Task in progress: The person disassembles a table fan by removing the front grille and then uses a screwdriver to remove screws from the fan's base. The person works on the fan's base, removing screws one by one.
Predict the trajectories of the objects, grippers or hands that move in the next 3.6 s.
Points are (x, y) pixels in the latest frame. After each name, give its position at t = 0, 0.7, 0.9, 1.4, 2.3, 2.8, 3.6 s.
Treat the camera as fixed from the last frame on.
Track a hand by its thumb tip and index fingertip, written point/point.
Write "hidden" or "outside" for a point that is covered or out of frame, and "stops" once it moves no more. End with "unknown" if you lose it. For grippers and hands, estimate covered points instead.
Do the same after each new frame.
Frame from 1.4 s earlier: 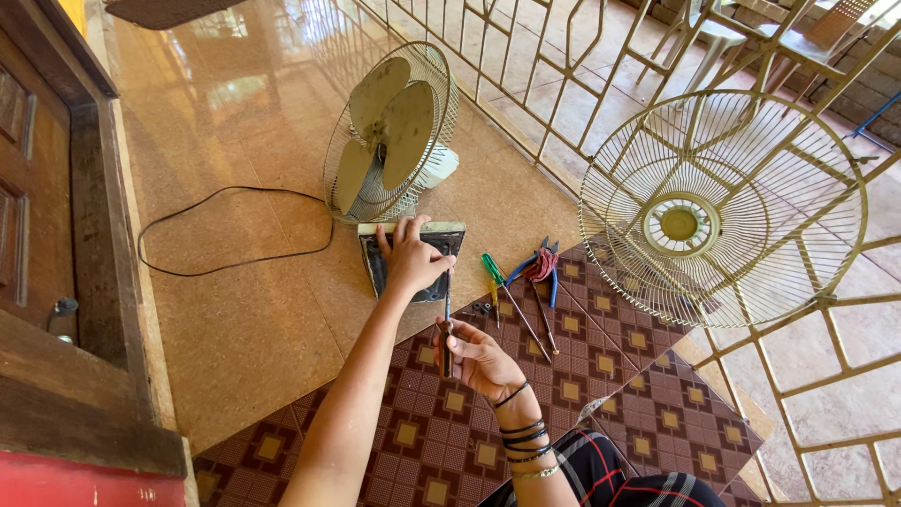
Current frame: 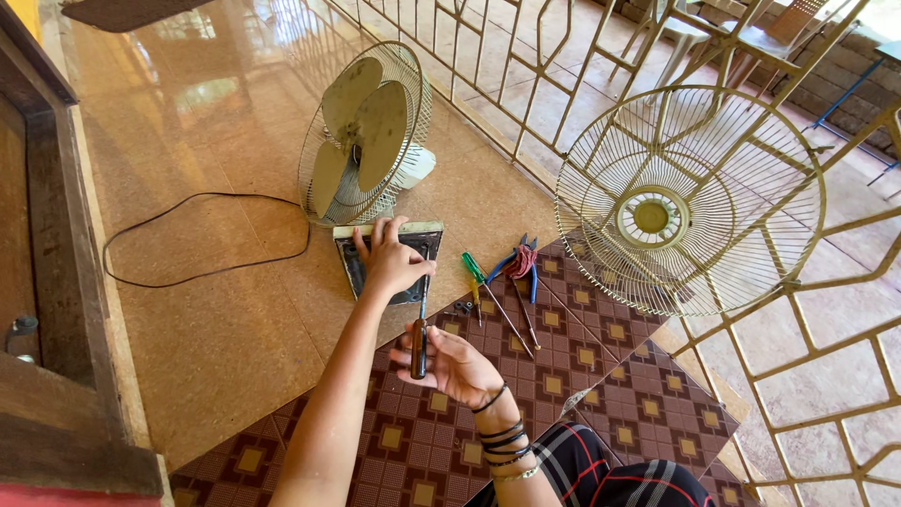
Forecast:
brown-handled screwdriver: (421, 327) (442, 323) (436, 326) (447, 326) (432, 326) stops
right hand: (434, 334)/(410, 330) (452, 321)/(425, 321) (455, 323)/(422, 327) (446, 318)/(438, 326) (440, 331)/(429, 314) (443, 330)/(419, 315) (448, 331)/(425, 314)

